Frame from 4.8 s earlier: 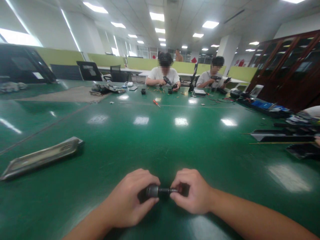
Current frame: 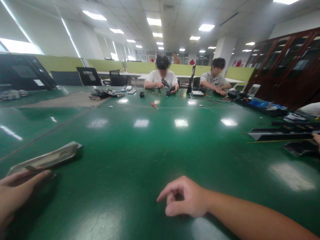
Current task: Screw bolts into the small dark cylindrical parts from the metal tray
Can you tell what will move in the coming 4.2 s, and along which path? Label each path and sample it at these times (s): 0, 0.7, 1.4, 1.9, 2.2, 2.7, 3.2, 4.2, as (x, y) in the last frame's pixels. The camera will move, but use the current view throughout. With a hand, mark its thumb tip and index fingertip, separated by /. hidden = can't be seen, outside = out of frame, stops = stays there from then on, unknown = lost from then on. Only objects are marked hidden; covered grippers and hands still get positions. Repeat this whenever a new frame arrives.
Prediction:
dark cylindrical part with metal shaft: hidden (110, 162) (147, 203) (153, 200) (155, 202) (155, 204) (154, 204) (152, 201)
small dark coil spring: hidden hidden (156, 196) (165, 198) (166, 197) (167, 202) (168, 201) (164, 199)
right hand: (164, 220)/(156, 204) (176, 184)/(170, 184) (162, 214)/(165, 197) (163, 214)/(163, 200) (164, 207)/(163, 202) (164, 211)/(163, 206) (165, 210)/(165, 206) (167, 205)/(168, 203)

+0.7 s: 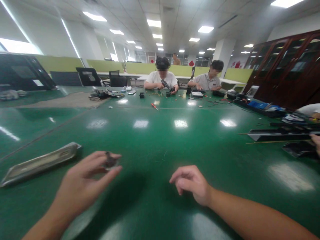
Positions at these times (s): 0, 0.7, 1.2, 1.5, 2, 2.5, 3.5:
dark cylindrical part with metal shaft: (110, 163) (147, 203) (153, 201) (155, 202) (155, 205) (155, 205) (153, 202)
small dark coil spring: hidden (157, 197) (165, 199) (167, 198) (168, 202) (168, 202) (165, 199)
left hand: (117, 170)/(118, 159) (150, 207)/(159, 201) (153, 208)/(163, 189) (155, 209)/(165, 192) (156, 212)/(165, 201) (155, 211)/(163, 200) (152, 209)/(162, 197)
right hand: (176, 184)/(170, 185) (163, 215)/(166, 198) (164, 214)/(163, 201) (164, 207)/(163, 202) (164, 211)/(164, 207) (166, 210)/(165, 207) (167, 206)/(168, 203)

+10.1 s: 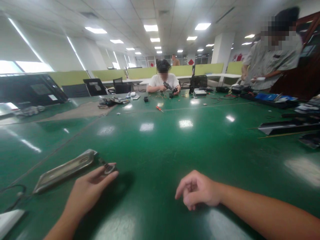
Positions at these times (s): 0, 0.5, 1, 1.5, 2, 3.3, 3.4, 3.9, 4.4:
dark cylindrical part with metal shaft: (109, 167) (170, 190) (172, 188) (173, 189) (172, 190) (170, 189) (170, 189) (169, 187) (168, 187)
small dark coil spring: hidden (181, 185) (184, 192) (185, 192) (186, 193) (184, 191) (184, 191) (184, 189) (185, 188)
left hand: (118, 172)/(113, 167) (176, 198)/(182, 190) (173, 203)/(179, 186) (175, 203)/(178, 192) (176, 204)/(179, 192) (173, 199)/(177, 189) (172, 199)/(176, 188) (173, 197)/(176, 187) (171, 196)/(175, 186)
right hand: (182, 208)/(176, 202) (192, 171)/(180, 167) (184, 203)/(182, 190) (184, 201)/(181, 197) (182, 199)/(181, 198) (183, 198)/(183, 199) (183, 197)/(185, 199) (181, 195)/(187, 200) (182, 194)/(190, 200)

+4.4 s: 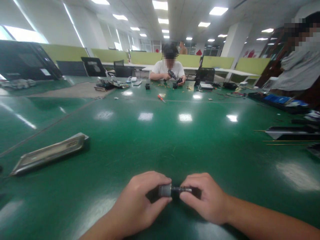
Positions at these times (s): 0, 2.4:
dark cylindrical part with metal shaft: (166, 191) (54, 170)
small dark coil spring: (183, 189) (175, 209)
left hand: (166, 196)/(172, 186) (120, 183)/(121, 162)
right hand: (180, 196)/(187, 203) (173, 223)/(164, 213)

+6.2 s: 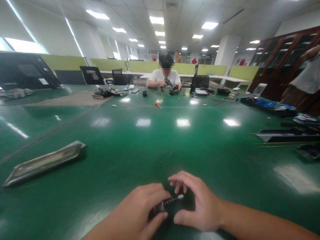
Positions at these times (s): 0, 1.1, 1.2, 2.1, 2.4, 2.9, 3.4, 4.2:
dark cylindrical part with metal shaft: (160, 207) (164, 202) (164, 202) (164, 202) (164, 202) (163, 201) (162, 199) (159, 195)
small dark coil spring: (171, 201) (176, 201) (177, 201) (178, 200) (177, 200) (177, 199) (175, 197) (177, 194)
left hand: (163, 215)/(172, 207) (162, 213)/(170, 199) (163, 212)/(170, 198) (164, 210)/(169, 200) (162, 209)/(168, 200) (162, 208)/(167, 199) (161, 207)/(167, 198) (159, 201)/(164, 190)
right hand: (174, 226)/(169, 182) (174, 210)/(173, 207) (174, 209)/(174, 206) (175, 208)/(175, 206) (176, 208)/(176, 204) (177, 207)/(176, 204) (179, 205)/(177, 202) (179, 200)/(178, 198)

